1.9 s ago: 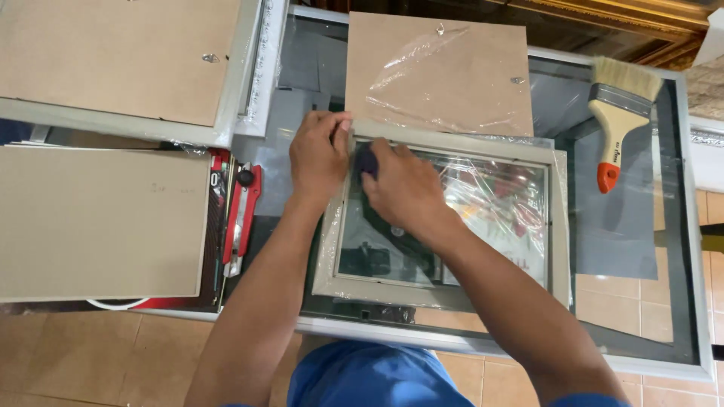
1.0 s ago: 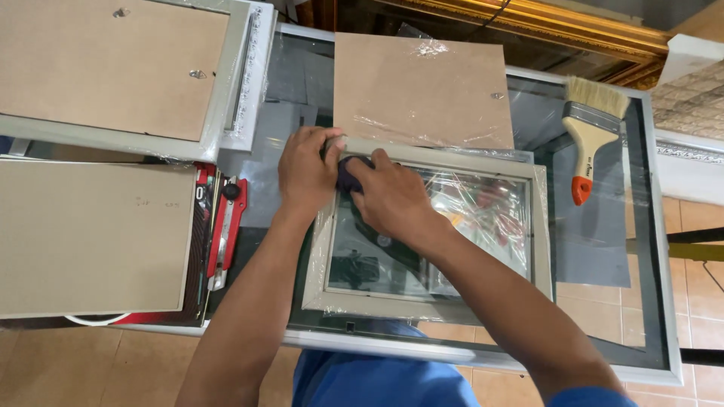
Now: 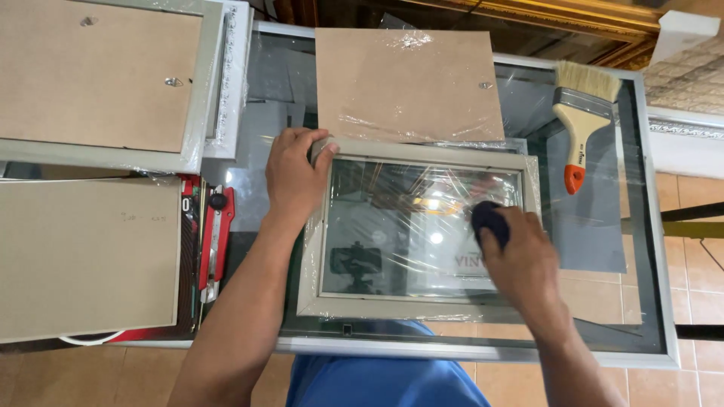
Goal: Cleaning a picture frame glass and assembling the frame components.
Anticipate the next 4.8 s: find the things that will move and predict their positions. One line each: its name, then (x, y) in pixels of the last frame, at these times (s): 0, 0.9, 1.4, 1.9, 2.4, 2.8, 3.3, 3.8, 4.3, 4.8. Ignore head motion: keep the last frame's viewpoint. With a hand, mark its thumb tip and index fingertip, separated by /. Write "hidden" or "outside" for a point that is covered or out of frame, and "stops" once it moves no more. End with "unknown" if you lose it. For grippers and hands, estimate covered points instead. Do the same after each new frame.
dark navy cloth: (489, 222) (497, 284) (404, 231) (342, 200) (444, 192) (345, 184) (345, 173) (511, 195) (434, 270) (515, 242)
right hand: (485, 237)/(497, 216) (515, 307)/(487, 291) (410, 255)/(402, 227) (343, 218)/(353, 196) (441, 204)/(451, 190) (350, 204)/(350, 183) (351, 185)/(354, 170) (515, 204)/(512, 185) (456, 288)/(429, 272) (508, 251)/(524, 236)

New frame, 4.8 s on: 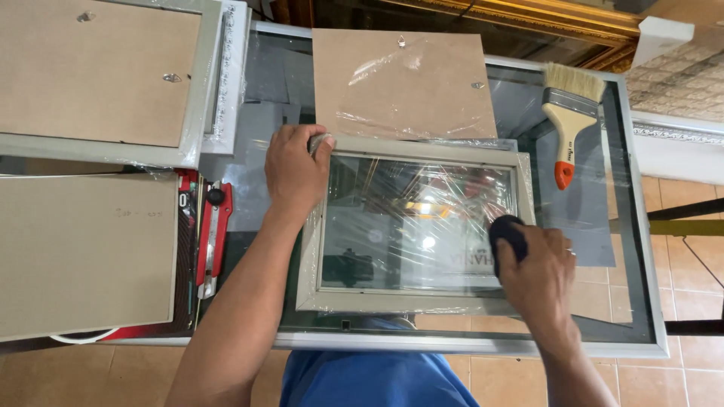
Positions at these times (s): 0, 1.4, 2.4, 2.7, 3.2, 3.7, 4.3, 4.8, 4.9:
dark navy cloth: (506, 239) (359, 257) (490, 224) (333, 193) (459, 176) (488, 189) (443, 183) (340, 217) (379, 249)
right hand: (499, 248)/(514, 233) (368, 282)/(356, 255) (483, 218)/(501, 206) (331, 210)/(345, 193) (452, 190)/(470, 178) (482, 203)/(501, 189) (437, 194)/(450, 178) (342, 236)/(343, 210) (377, 269)/(374, 241)

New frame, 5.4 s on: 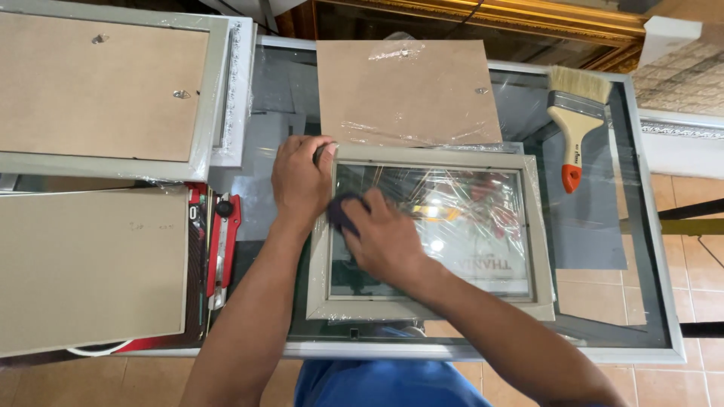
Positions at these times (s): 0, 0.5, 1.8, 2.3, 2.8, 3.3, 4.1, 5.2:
dark navy cloth: (344, 211) (415, 199) (507, 201) (455, 274) (494, 270) (338, 243) (357, 215) (591, 192)
left hand: (334, 149)/(330, 145) (331, 146)/(330, 143) (329, 146)/(329, 142) (326, 150)/(325, 143) (328, 147)/(329, 144) (329, 146)/(328, 144) (330, 147)/(327, 143) (317, 140)/(313, 126)
right hand: (347, 232)/(347, 205) (417, 214)/(417, 189) (515, 198)/(511, 183) (473, 287)/(454, 274) (502, 286)/(490, 268) (358, 252)/(337, 234) (365, 227)/(359, 204) (585, 192)/(600, 172)

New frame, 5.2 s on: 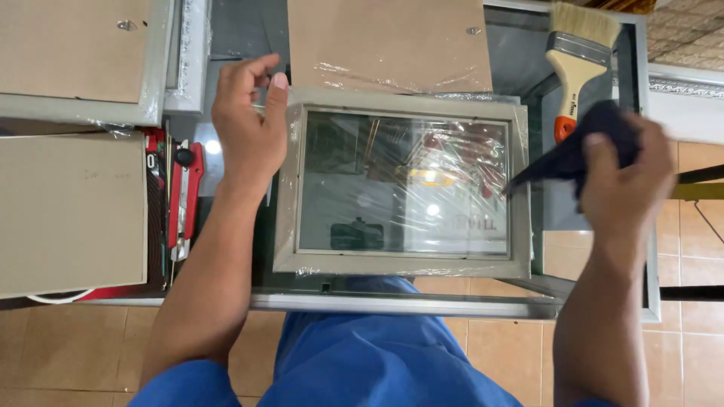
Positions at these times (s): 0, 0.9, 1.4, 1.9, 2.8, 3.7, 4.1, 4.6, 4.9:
dark navy cloth: (588, 145) (622, 142) stops
wide paintbrush with orange-tipped handle: (576, 68) (482, 106) (431, 127) (562, 136) (571, 220) (464, 108) (419, 75) (332, 101) (369, 263)
left hand: (282, 85)/(278, 68) (305, 173)/(292, 147) (305, 179)/(296, 148) (301, 179)/(294, 145) (305, 180)/(297, 139) (302, 181)/(289, 137) (291, 174)/(288, 140) (288, 177)/(274, 129) (285, 175)/(279, 133)

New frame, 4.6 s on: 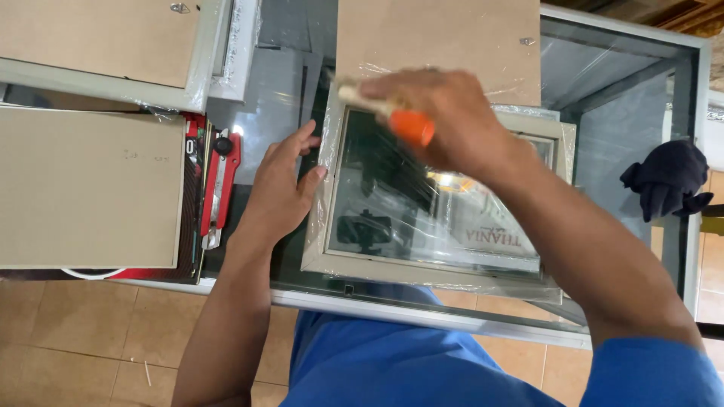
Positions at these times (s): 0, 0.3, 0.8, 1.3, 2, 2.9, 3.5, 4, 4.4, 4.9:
wide paintbrush with orange-tipped handle: (373, 104) (398, 273) (453, 117) (447, 155) (459, 221) (537, 210) (503, 215) (463, 218) (471, 144) (421, 143)
left hand: (319, 174)/(310, 125) (315, 172)/(315, 130) (328, 122)/(334, 78) (327, 123)/(333, 82) (325, 119)/(332, 79) (533, 238)/(547, 220) (509, 230)/(514, 210) (469, 221)/(482, 206) (464, 175)/(487, 154) (420, 177)/(439, 159)
right hand: (388, 123)/(366, 104) (408, 287)/(377, 250) (444, 121)/(445, 92) (428, 157)/(435, 124) (438, 218)/(440, 185) (657, 110)/(596, 96) (566, 118)/(536, 112) (549, 119)/(532, 116) (551, 122)/(535, 119) (552, 125)/(536, 122)

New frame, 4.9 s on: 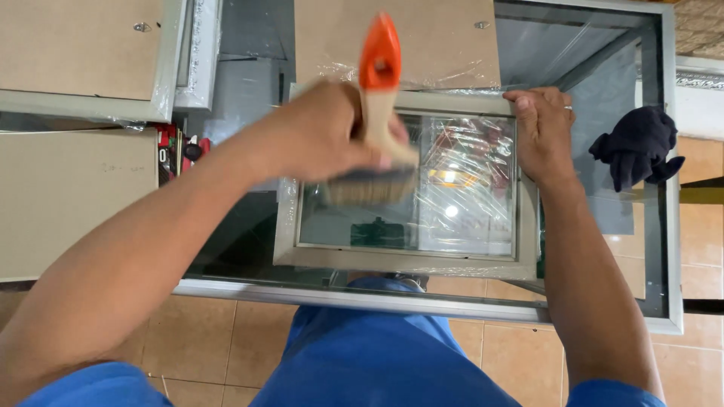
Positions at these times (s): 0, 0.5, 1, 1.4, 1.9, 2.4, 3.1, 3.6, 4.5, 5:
wide paintbrush with orange-tipped handle: (376, 130) (337, 94) (307, 244) (483, 105) (258, 105) (496, 150) (338, 177) (314, 214) (592, 70) (567, 61)
left hand: (377, 164)/(398, 145) (330, 88)/(348, 80) (320, 252)/(335, 227) (489, 115)/(497, 81) (272, 120)/(281, 90) (503, 162)/(511, 130) (355, 187)/(350, 150) (327, 227)/(326, 198) (91, 165)/(60, 149) unknown
right hand: (518, 101)/(505, 101) (520, 97)/(507, 98) (522, 93)/(506, 95) (573, 98)/(526, 76) (538, 93)/(516, 85) (582, 80)/(526, 71) (527, 89)/(507, 84) (526, 94)/(510, 89) (611, 72)/(627, 56) (563, 82)/(582, 55)

